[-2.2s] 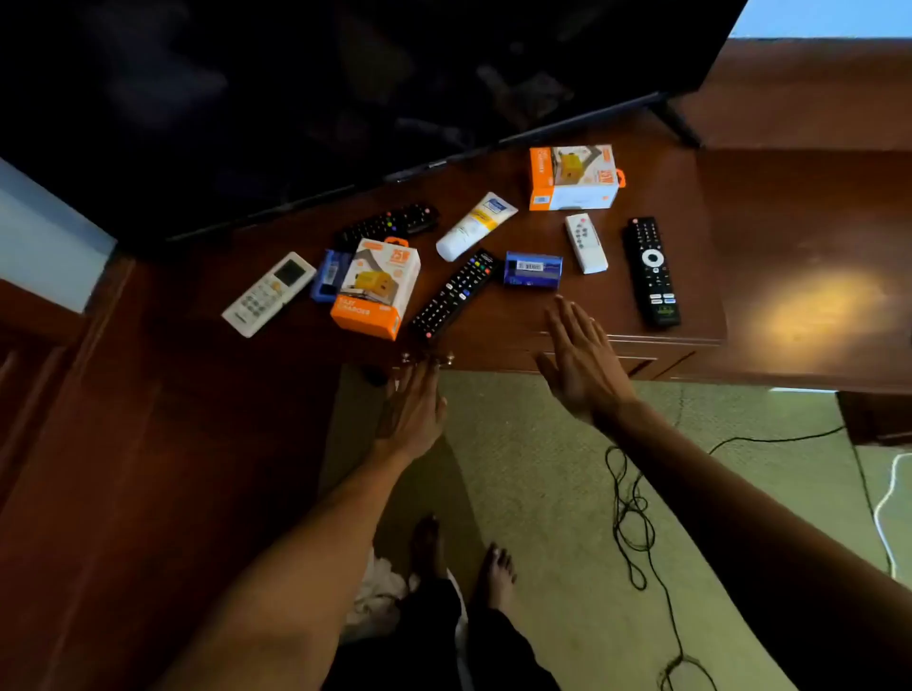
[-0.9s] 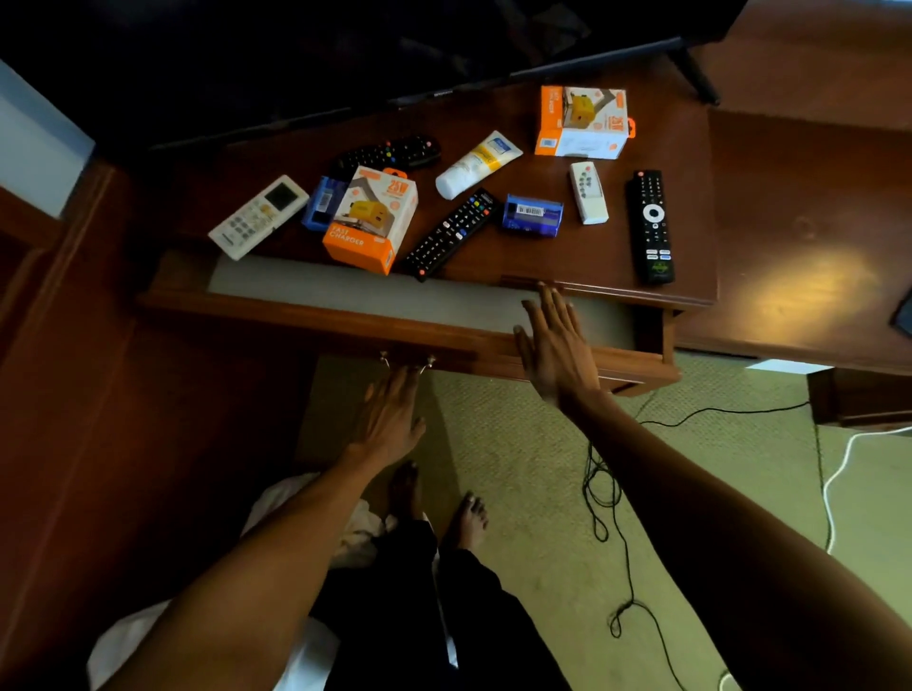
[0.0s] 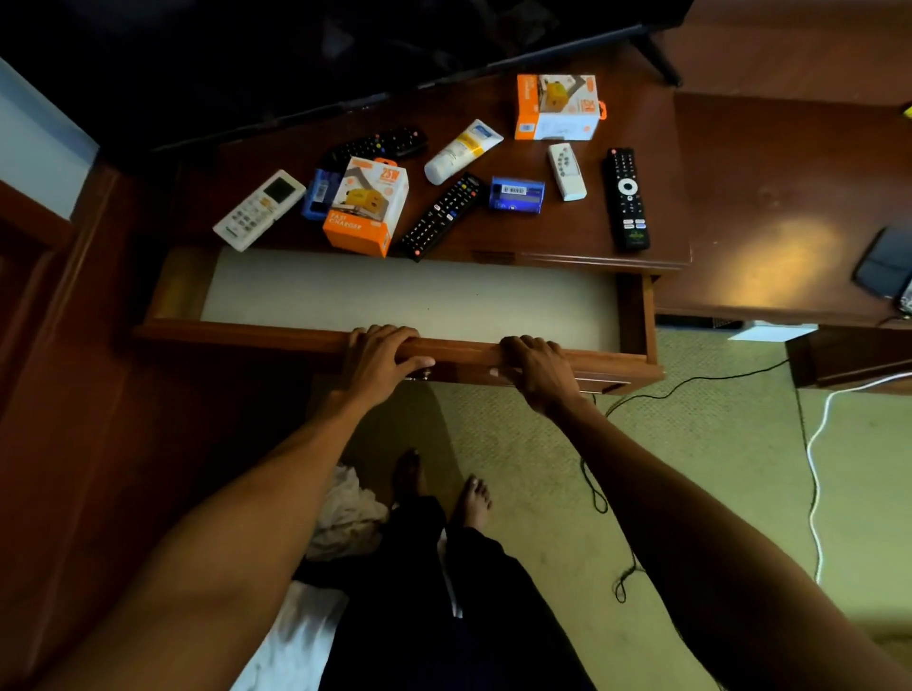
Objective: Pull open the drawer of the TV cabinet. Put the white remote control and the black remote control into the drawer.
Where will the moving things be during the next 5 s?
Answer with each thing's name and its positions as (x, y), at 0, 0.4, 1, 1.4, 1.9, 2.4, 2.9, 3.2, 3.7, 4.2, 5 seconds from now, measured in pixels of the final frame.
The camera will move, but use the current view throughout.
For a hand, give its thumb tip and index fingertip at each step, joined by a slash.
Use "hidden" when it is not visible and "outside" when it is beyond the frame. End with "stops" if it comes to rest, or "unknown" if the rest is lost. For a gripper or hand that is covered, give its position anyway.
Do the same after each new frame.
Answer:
wooden drawer: (406, 313) (407, 335) (405, 345) stops
white remote with display: (259, 209) (259, 209) (259, 209) (259, 209) (260, 207) (257, 179) (259, 175) (259, 159) (217, 194) (188, 297) (237, 349)
curved black remote: (375, 150) (375, 150) (375, 150) (375, 150) (375, 150) (369, 150) (374, 130) (390, 99) (316, 44) (261, 285) (288, 344)
left hand: (432, 357)/(416, 338) (429, 412)/(414, 388) (416, 381)/(409, 375) (340, 219)/(334, 208) (284, 224)/(254, 176) (274, 191)/(263, 153) (274, 185)/(256, 140) (277, 173)/(251, 119) (248, 203)/(175, 116) (212, 295)/(173, 242) (251, 341)/(230, 302)
right hand: (494, 370)/(503, 349) (491, 421)/(506, 401) (484, 395)/(502, 395) (432, 231)/(439, 240) (357, 158)/(379, 145) (397, 145)/(397, 116) (401, 143)/(403, 105) (409, 96)/(415, 67) outside (254, 254)/(257, 236) (281, 335)/(300, 298)

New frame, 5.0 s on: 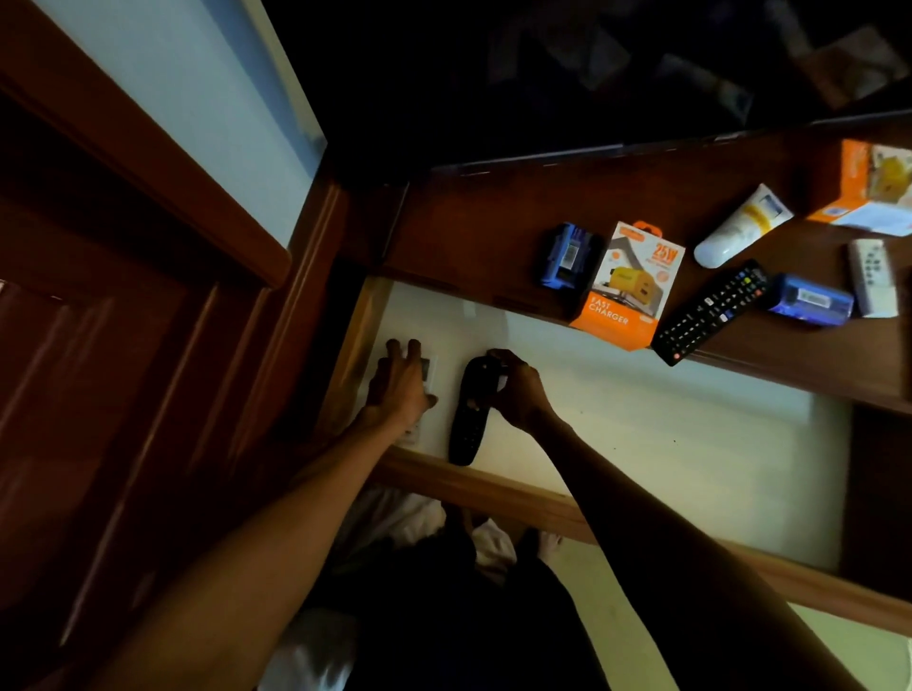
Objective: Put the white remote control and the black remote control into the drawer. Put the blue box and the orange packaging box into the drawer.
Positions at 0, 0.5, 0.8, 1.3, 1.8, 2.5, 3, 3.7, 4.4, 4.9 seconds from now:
white remote with display: (409, 398) (395, 397) (390, 396) (378, 396) stops
curved black remote: (473, 409) (456, 405) (425, 398) (413, 394) stops
small blue box: (567, 256) (567, 256) (567, 256) (567, 256) (567, 256) (567, 251) (526, 255) (440, 310) (406, 358) (397, 357)
orange charger box: (630, 285) (630, 285) (630, 285) (630, 285) (630, 285) (630, 285) (629, 284) (533, 354) (456, 404) (453, 418)
left hand: (434, 399)/(414, 347) (394, 407)/(415, 348) (390, 380)/(402, 343) (384, 389)/(388, 346) (444, 319)/(447, 300) (574, 285)/(580, 228) (529, 265)/(528, 221) (438, 322)/(435, 276) (399, 365)/(397, 333) (390, 363)/(387, 329)
right hand: (474, 403)/(492, 356) (456, 427)/(479, 356) (428, 418)/(447, 349) (418, 411)/(436, 352) (451, 399)/(470, 365) (750, 263)/(747, 258) (633, 290)/(680, 236) (551, 347)/(566, 303) (471, 395)/(492, 376) (463, 411)/(476, 386)

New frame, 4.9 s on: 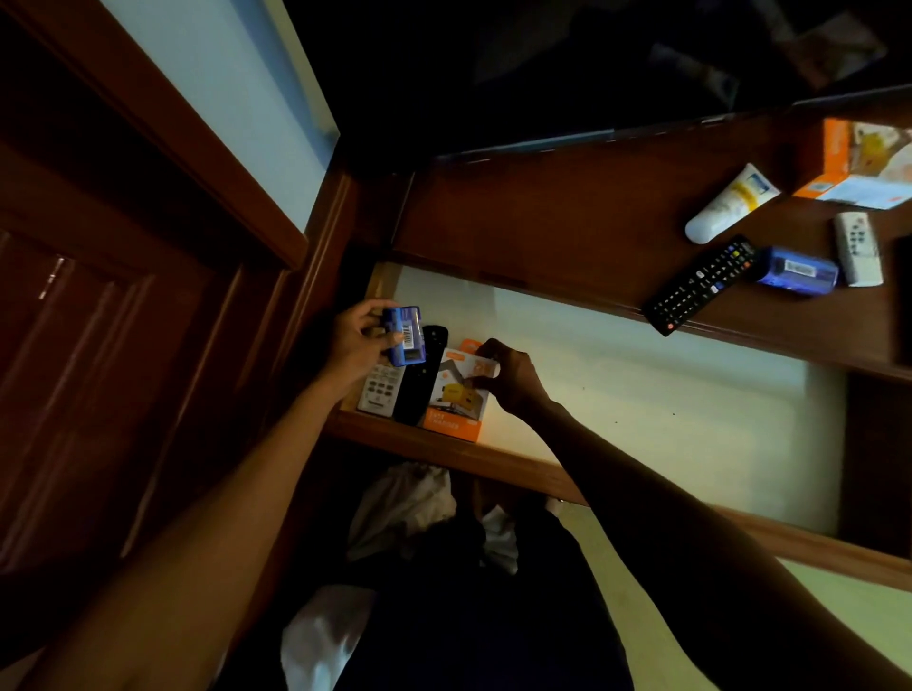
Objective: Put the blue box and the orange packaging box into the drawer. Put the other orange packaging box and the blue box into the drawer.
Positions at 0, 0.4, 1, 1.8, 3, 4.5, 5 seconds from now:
small blue box: (406, 336) (477, 344) (518, 399) (493, 419) stops
orange charger box: (862, 164) (862, 164) (862, 164) (862, 164) (854, 168) (577, 400) (573, 409)
small blue box: (798, 272) (798, 272) (798, 272) (798, 272) outside (692, 424) (659, 423)
left hand: (400, 339)/(397, 308) (470, 346)/(471, 316) (523, 392)/(532, 375) (591, 349)/(585, 343) (875, 195)/(906, 105) (609, 434)/(580, 359) (602, 427)/(601, 371)
right hand: (469, 386)/(481, 363) (542, 368)/(557, 349) (573, 419)/(595, 382) (632, 397)/(632, 394) outside (679, 423)/(701, 395) (646, 423)/(670, 404)

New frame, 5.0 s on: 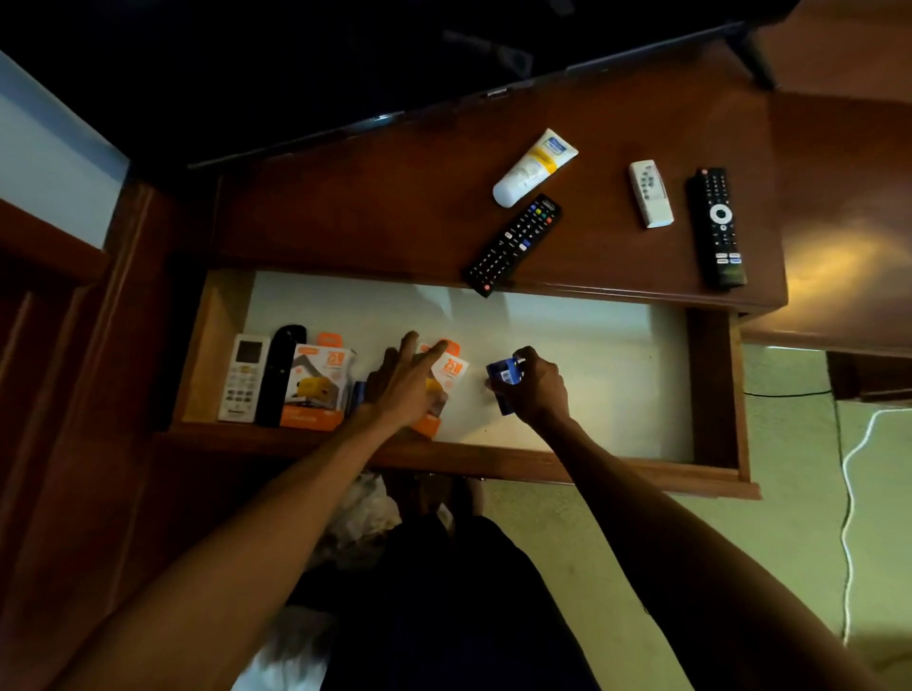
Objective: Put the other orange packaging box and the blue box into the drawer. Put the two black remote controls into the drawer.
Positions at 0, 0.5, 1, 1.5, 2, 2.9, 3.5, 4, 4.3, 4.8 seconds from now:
orange charger box: (435, 385) (406, 392) stops
small blue box: (506, 383) (474, 397) (449, 410) (446, 419) stops
black remote with colored buttons: (513, 245) (513, 245) (513, 245) (513, 245) (516, 245) (540, 234) (516, 320) (485, 377) (482, 390) (478, 393)
black remote with white ring: (721, 227) (721, 227) (721, 227) (721, 227) (721, 227) (724, 221) (632, 307) (573, 384) (553, 392) (525, 388)
left hand: (448, 395)/(443, 343) (416, 391)/(413, 343) (399, 393)/(416, 346) (399, 389)/(409, 344) (516, 242)/(505, 224) (583, 235)/(574, 179) (548, 325)/(550, 257) (508, 365)/(497, 314) (510, 380)/(492, 336) (502, 389)/(485, 337)
right hand: (489, 384)/(513, 363) (459, 396)/(485, 376) (456, 415)/(467, 388) (451, 421)/(462, 386) (570, 304)/(578, 299) (714, 228)/(732, 190) (610, 315)/(647, 265) (557, 397)/(570, 357) (538, 401)/(557, 371) (514, 398)/(536, 373)

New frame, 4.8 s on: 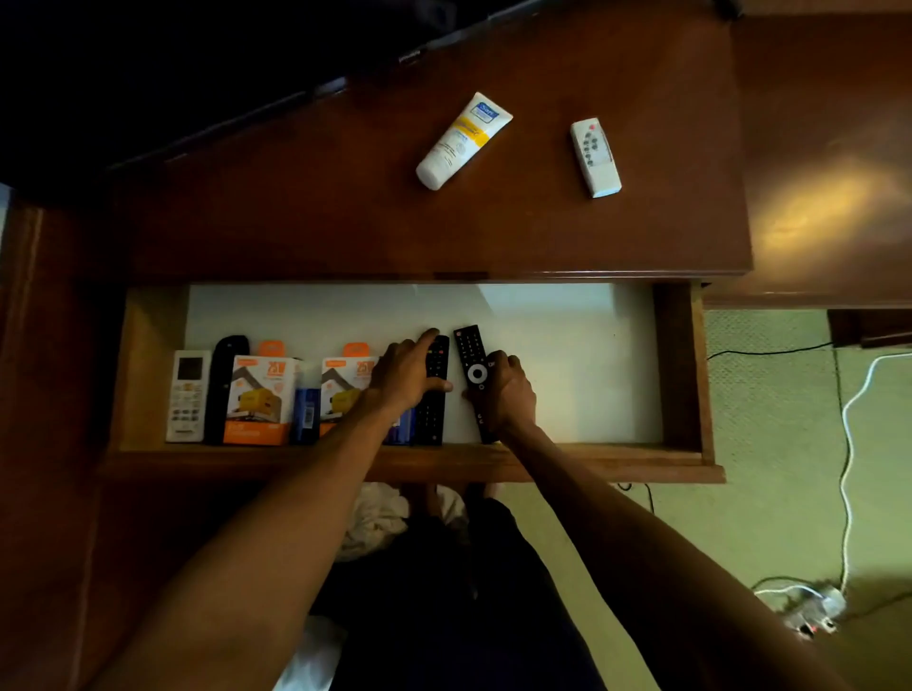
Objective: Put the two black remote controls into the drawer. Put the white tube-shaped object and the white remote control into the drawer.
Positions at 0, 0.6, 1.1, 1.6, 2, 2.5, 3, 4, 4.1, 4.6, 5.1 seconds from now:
white tube with yellow stripe: (463, 141) (463, 141) (463, 141) (469, 133) (476, 127) (493, 154) (522, 304) (512, 374) (511, 388) (495, 397) (485, 397)
small white remote: (596, 157) (596, 157) (596, 157) (593, 155) (583, 149) (601, 189) (603, 300) (557, 380) (553, 381) (520, 400) (513, 405)
left hand: (452, 386)/(433, 331) (426, 366)/(428, 334) (426, 349)/(428, 315) (471, 157)/(449, 100) (493, 128)/(464, 75) (496, 179)/(482, 117) (524, 337)/(520, 276) (522, 379)/(506, 340) (516, 381)/(520, 332) (503, 391)/(492, 357) (421, 389)/(419, 371)
right hand: (465, 394)/(489, 365) (463, 391)/(469, 362) (459, 386)/(480, 359) (575, 168)/(605, 147) (587, 151)/(620, 98) (593, 210)/(621, 163) (596, 331)/(614, 283) (547, 391)/(568, 366) (546, 396)/(563, 366) (523, 415)/(532, 377) (517, 404)/(531, 384)

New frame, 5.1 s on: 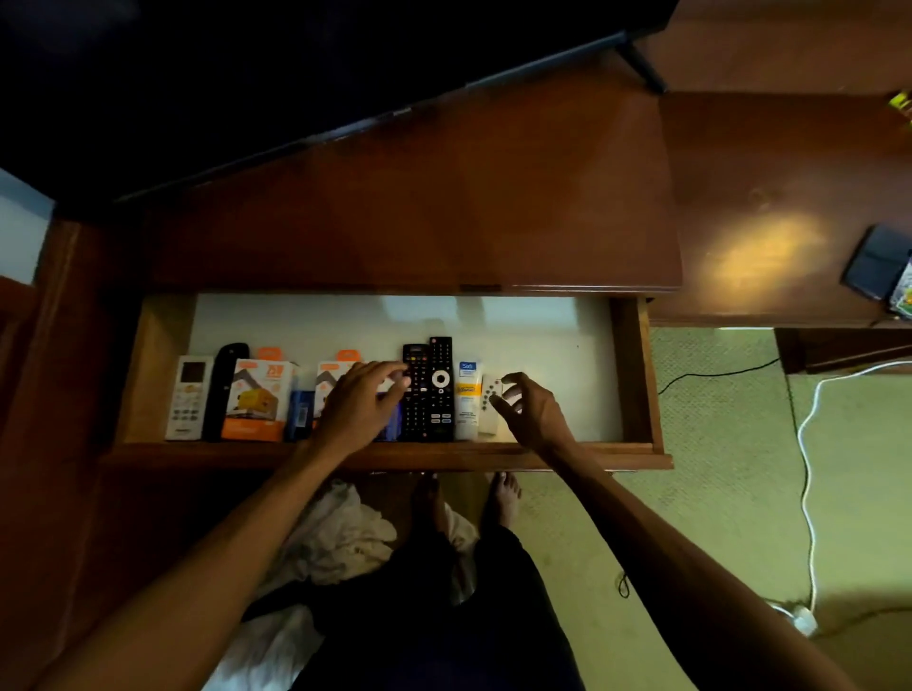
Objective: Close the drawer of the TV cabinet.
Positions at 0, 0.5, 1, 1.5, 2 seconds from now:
wooden drawer: (396, 379) (399, 380) (397, 370) (400, 333) (405, 315)
left hand: (407, 379)/(406, 367) (334, 482)/(331, 424) (337, 460)/(338, 396) (343, 359)/(324, 276) (345, 302)/(343, 241)
right hand: (491, 397)/(503, 382) (452, 483)/(457, 408) (452, 464)/(453, 378) (454, 366)/(471, 268) (458, 300)/(460, 241)

